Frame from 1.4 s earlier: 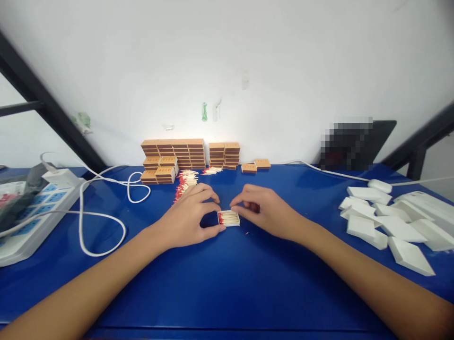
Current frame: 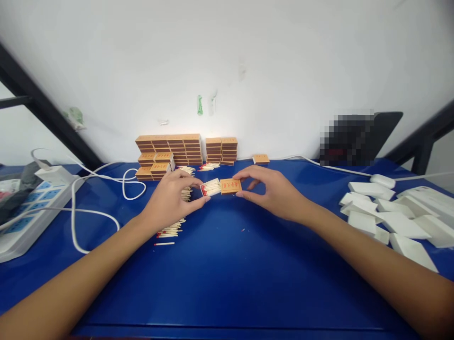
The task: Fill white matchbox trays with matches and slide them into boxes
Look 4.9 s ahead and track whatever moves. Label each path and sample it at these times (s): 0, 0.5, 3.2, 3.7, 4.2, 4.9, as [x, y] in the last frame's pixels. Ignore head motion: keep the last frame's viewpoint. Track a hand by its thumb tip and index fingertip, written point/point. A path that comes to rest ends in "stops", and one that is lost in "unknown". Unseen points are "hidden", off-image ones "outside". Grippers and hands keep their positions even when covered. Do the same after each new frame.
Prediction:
orange matchbox sleeve: [231, 186] [225, 190] [141, 168] stops
right hand: [238, 193]/[232, 182] [233, 198]/[230, 182] [239, 192]/[235, 196] stops

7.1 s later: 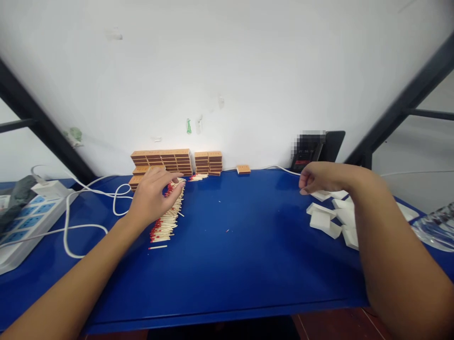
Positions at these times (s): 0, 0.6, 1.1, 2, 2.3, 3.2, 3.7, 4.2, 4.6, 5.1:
small bunch of red-tipped matches: [199, 178] [199, 178] [196, 181] [195, 184] [193, 184] [216, 201] stops
left hand: [184, 183]/[185, 178] [210, 225]/[209, 217] [209, 230]/[209, 224] [209, 232]/[209, 225] [210, 232]/[210, 224] [211, 233]/[214, 221] [209, 233]/[209, 224] [212, 235]/[205, 225] [210, 233]/[206, 223] [210, 228]/[208, 219]
right hand: [301, 191]/[301, 189] [208, 193]/[206, 194] [197, 184]/[201, 180] [191, 190]/[200, 181] [189, 188]/[194, 182] [235, 194]/[236, 197] [234, 205]/[237, 208] [222, 212]/[227, 214] [226, 209]/[228, 216] [221, 214]/[223, 218]

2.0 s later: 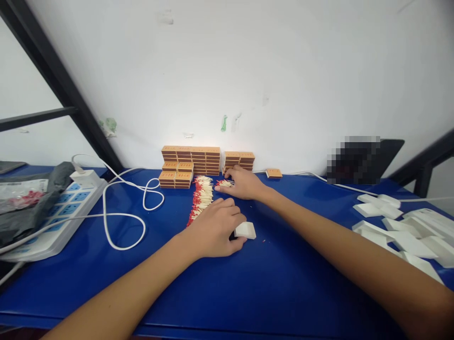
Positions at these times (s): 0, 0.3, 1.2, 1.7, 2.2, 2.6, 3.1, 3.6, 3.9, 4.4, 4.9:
small bunch of red-tipped matches: [225, 184] [223, 184] [264, 209] stops
right hand: [218, 190]/[226, 180] [216, 187]/[220, 182] [271, 200]/[272, 203] [268, 211]/[272, 215] [254, 218]/[260, 220] [262, 215]/[264, 223] [257, 220]/[259, 225] [260, 213]/[264, 214] [262, 212]/[267, 217] [255, 229]/[259, 233] [257, 211]/[257, 212]

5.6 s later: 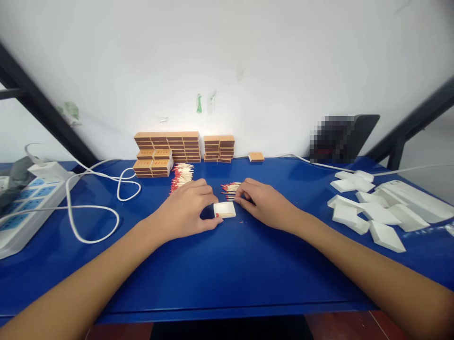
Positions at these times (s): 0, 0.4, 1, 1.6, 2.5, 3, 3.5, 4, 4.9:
right hand: [240, 198]/[241, 202] [241, 197]/[242, 201] [236, 195]/[239, 197] [238, 198]/[241, 201] [234, 197]/[234, 201] [229, 194]/[234, 200] [227, 196]/[232, 201] [227, 208]/[228, 213] [238, 194]/[239, 196]

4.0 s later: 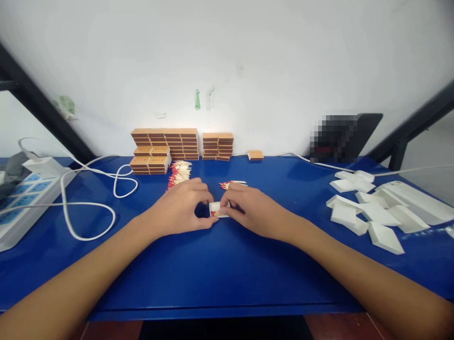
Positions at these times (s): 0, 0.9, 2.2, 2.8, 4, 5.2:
right hand: [223, 208]/[224, 213] [235, 193]/[236, 196] [233, 191]/[234, 195] [234, 195]/[236, 199] [232, 193]/[235, 195] [235, 192]/[238, 196]

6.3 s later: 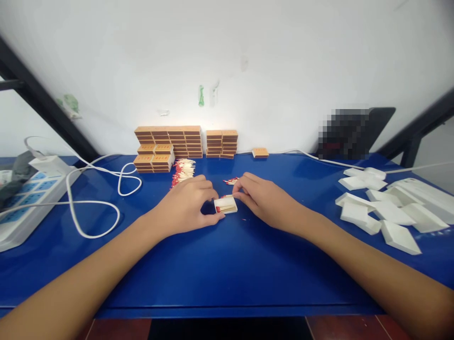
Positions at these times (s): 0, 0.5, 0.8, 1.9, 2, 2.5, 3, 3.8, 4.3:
right hand: [237, 193]/[237, 199] [240, 185]/[240, 185] [238, 187]/[238, 188] [241, 186]/[242, 191] [239, 189]/[239, 194] [235, 197]/[236, 201] [225, 193]/[240, 201] [240, 178]/[250, 188] [249, 193]/[253, 196]

